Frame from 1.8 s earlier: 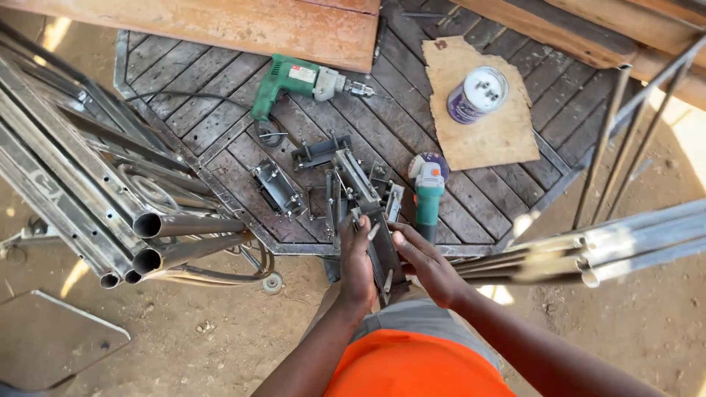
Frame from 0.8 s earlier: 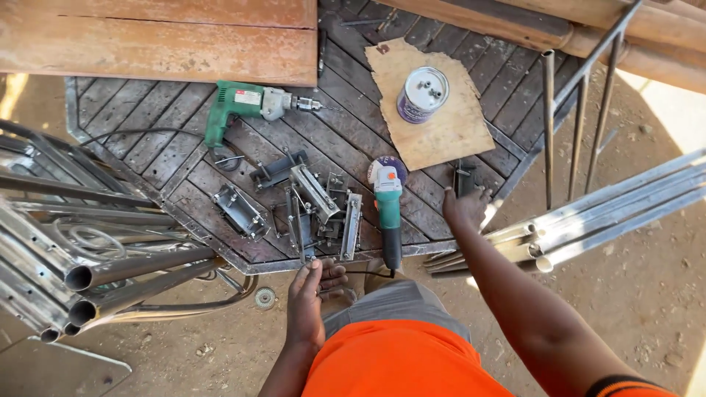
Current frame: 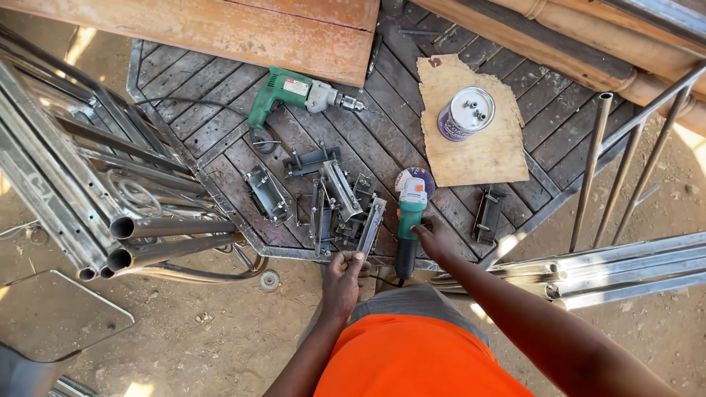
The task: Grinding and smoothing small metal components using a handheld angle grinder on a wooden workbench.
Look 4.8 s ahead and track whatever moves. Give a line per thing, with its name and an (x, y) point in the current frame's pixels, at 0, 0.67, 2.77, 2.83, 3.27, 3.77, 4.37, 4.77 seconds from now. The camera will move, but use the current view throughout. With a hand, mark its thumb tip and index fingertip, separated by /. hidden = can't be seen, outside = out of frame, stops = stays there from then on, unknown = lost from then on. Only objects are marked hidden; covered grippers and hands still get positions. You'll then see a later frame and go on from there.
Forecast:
left hand: (360, 253)/(363, 256) (331, 271)/(339, 274) unknown
right hand: (413, 226)/(421, 221) (391, 231)/(415, 226) outside outside outside outside (438, 345)/(445, 340) (380, 265)/(393, 258)

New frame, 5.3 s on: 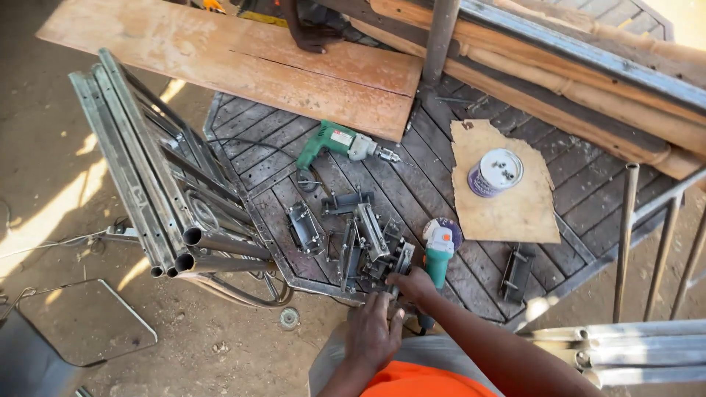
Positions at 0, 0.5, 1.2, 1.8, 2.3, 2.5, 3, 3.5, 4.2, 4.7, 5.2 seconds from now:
teal angle grinder: (438, 260) (438, 260) (438, 260) (438, 260) (438, 260) (438, 260) (437, 264) (441, 255) (431, 276) (411, 274) (427, 281)
steel channel bracket with bolts: (402, 268) (375, 271) (356, 303) (338, 306) (347, 302) (343, 301) (334, 314) (330, 350) (378, 344) (367, 341) (331, 330)
left hand: (400, 311)/(393, 300) (365, 273)/(372, 284) (337, 271)/(352, 269) (337, 286)/(346, 289) (356, 291)/(361, 292) (351, 288)/(358, 288) (335, 300)/(331, 299) (335, 339)/(330, 333) (402, 357)/(387, 324) (387, 354)/(375, 317) (316, 308)/(338, 303)
right hand: (387, 279)/(402, 278) (368, 295)/(392, 280) (355, 307)/(365, 310) (342, 336)/(348, 319) (373, 316)/(377, 300) (372, 314)/(376, 298) (418, 284)/(441, 280) (416, 268)/(435, 272) (429, 277)/(406, 279) (390, 280)/(385, 288) (400, 286)/(401, 287)

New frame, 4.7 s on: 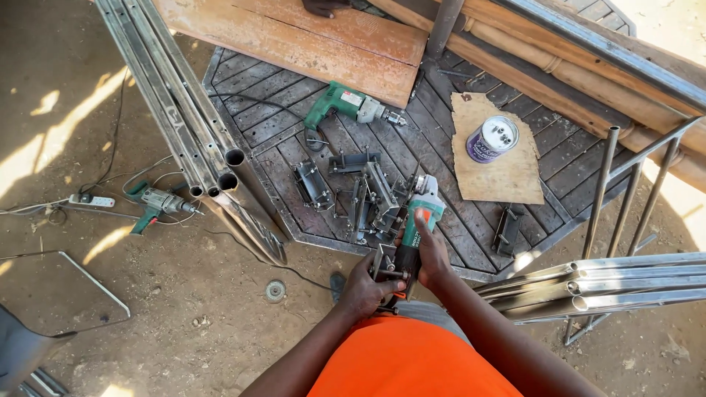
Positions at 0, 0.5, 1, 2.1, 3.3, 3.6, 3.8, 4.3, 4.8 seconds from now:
teal angle grinder: (417, 226) (428, 234) (427, 237) (386, 259) (388, 256) (398, 258) (391, 255) stops
steel channel bracket with bolts: (387, 276) (352, 267) (329, 249) (344, 251) (334, 250) (331, 259) (335, 259) (337, 258) (336, 251)
left hand: (409, 283)/(393, 256) (339, 245)/(358, 244) (337, 236)/(329, 229) (345, 250)/(346, 242) (329, 241)/(336, 233) (326, 246)/(331, 237) (331, 241)/(336, 232) (332, 239)/(337, 231) (328, 227)/(330, 224)
right hand: (413, 216)/(404, 228) (419, 225)/(419, 227) (406, 249)/(414, 244) (375, 279)/(398, 266) (379, 284)/(389, 269) (387, 282)/(399, 267) (383, 284)/(394, 269) (383, 274)/(401, 259) (382, 278)/(399, 261)

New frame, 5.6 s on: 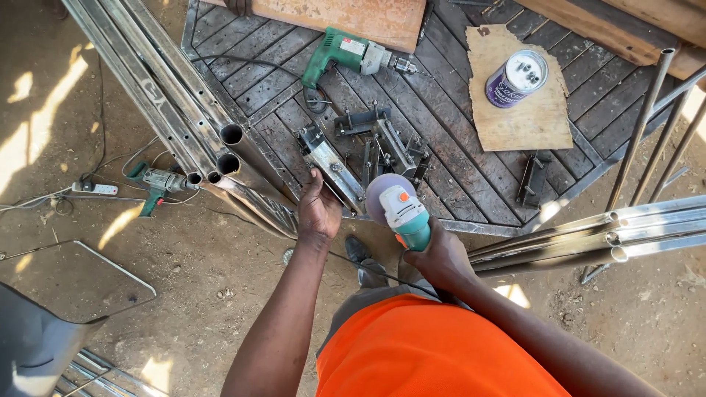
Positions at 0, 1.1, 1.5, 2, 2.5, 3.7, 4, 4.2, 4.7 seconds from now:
teal angle grinder: (409, 225) (416, 217) (412, 215) (407, 222) (413, 215) (423, 211) (428, 211) (429, 215) (422, 225)
steel channel bracket with bolts: (335, 176) (335, 169) (340, 168) (338, 171) (332, 171) (342, 186) (340, 190) (337, 191) (332, 187)
left hand: (315, 170)/(316, 166) (315, 158)/(313, 156) (324, 152)/(320, 161) (317, 160)/(312, 167) (312, 155)/(309, 161) (313, 183)/(321, 179) (333, 160)/(333, 170) (325, 165)/(328, 169) (309, 169)/(320, 162)
right hand: (406, 256)/(420, 231) (412, 247)/(428, 221) (414, 245)/(428, 221) (413, 253)/(423, 228) (413, 246)/(425, 219) (419, 243)/(433, 220) (421, 246)/(432, 222) (426, 248)/(434, 224) (424, 265)/(423, 242)

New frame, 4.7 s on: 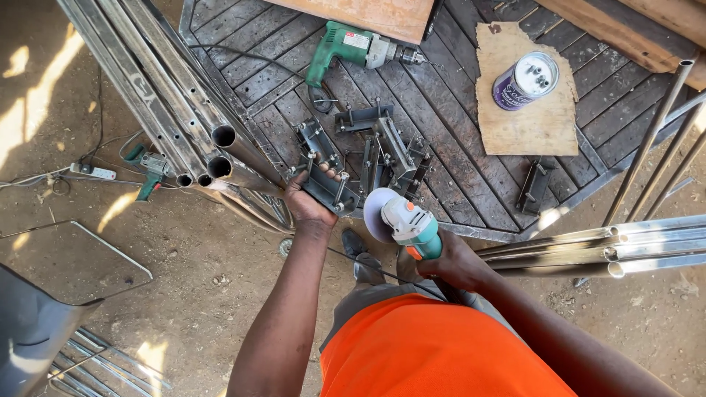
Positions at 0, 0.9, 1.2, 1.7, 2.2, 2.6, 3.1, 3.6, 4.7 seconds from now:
teal angle grinder: (417, 234) (438, 226) (439, 217) (432, 217) (435, 215) (425, 215) (426, 226) (459, 245) (419, 260)
steel channel bracket with bolts: (328, 190) (339, 200) (350, 217) (358, 220) (356, 202) (339, 193) (341, 190) (372, 189) (371, 178)
left hand: (305, 170)/(317, 163) (323, 175)/(336, 175) (363, 196)/(355, 184) (369, 218)/(371, 213) (356, 216)/(361, 191) (345, 197)/(346, 190) (355, 172)/(350, 178) (380, 200)/(382, 189) (378, 181)/(381, 177)
right hand: (417, 276)/(417, 251) (427, 262)/(437, 239) (428, 252)/(438, 232) (422, 251)/(432, 234) (425, 249)/(434, 233) (420, 249)/(425, 229) (420, 260)/(425, 243) (439, 270)/(447, 256) (390, 273)/(403, 269)

